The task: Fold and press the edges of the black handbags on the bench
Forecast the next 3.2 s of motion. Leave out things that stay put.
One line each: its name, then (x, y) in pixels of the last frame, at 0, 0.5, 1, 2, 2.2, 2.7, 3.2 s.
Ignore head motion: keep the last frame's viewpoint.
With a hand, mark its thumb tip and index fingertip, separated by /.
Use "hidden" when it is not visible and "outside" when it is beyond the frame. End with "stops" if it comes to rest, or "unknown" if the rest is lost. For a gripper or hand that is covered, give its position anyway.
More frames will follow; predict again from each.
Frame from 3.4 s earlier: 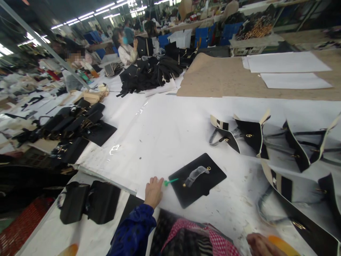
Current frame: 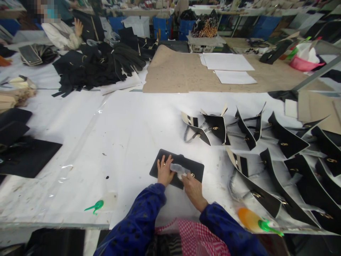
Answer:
white wiping cloth: (184, 176) (183, 175) (188, 186) (189, 181) (187, 179) (192, 187) (190, 181)
right hand: (186, 182)/(187, 180) (186, 182)/(186, 178) (192, 193)/(191, 188) (189, 184)/(189, 180) (189, 184)/(189, 180) (194, 190)/(194, 186) (190, 187)/(191, 183)

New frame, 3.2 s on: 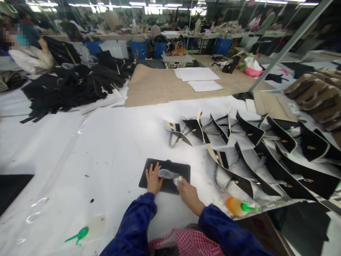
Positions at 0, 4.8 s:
white wiping cloth: (178, 182) (295, 208)
right hand: (179, 188)/(179, 184) outside

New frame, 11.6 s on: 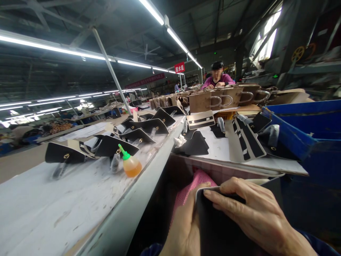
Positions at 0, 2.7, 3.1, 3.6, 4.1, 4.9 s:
black flap with striped beige backing: (229, 220) (206, 218) (205, 206) (197, 192) (201, 196) (218, 205)
black lining panel: (229, 231) (206, 225) (205, 211) (196, 202) (202, 203) (219, 212)
left hand: (207, 200)/(206, 185) (167, 200)/(172, 196) (170, 191)/(170, 177) (176, 189)/(182, 181) (176, 191)/(182, 185) (186, 200)/(196, 193)
right hand: (220, 198)/(207, 192) (205, 182)/(200, 187) (194, 179)/(191, 186) (214, 184)/(211, 178) (231, 180)/(229, 181) (232, 179)/(229, 174)

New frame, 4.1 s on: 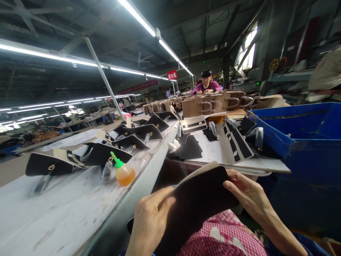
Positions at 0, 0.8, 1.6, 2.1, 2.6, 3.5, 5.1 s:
black flap with striped beige backing: (194, 199) (210, 207) (217, 211) (216, 210) (220, 213) (220, 215) (185, 209)
black lining panel: (196, 206) (211, 214) (221, 216) (220, 216) (227, 217) (224, 220) (186, 211)
left hand: (170, 196)/(176, 190) (180, 205)/(190, 197) (200, 197)/(207, 206) (195, 201)/(204, 198) unknown
right hand: (221, 181)/(220, 182) (222, 180)/(219, 176) (221, 184)/(220, 186) (226, 181)/(232, 191) (226, 182)/(234, 193) (216, 185)/(227, 183) (195, 194)/(196, 188)

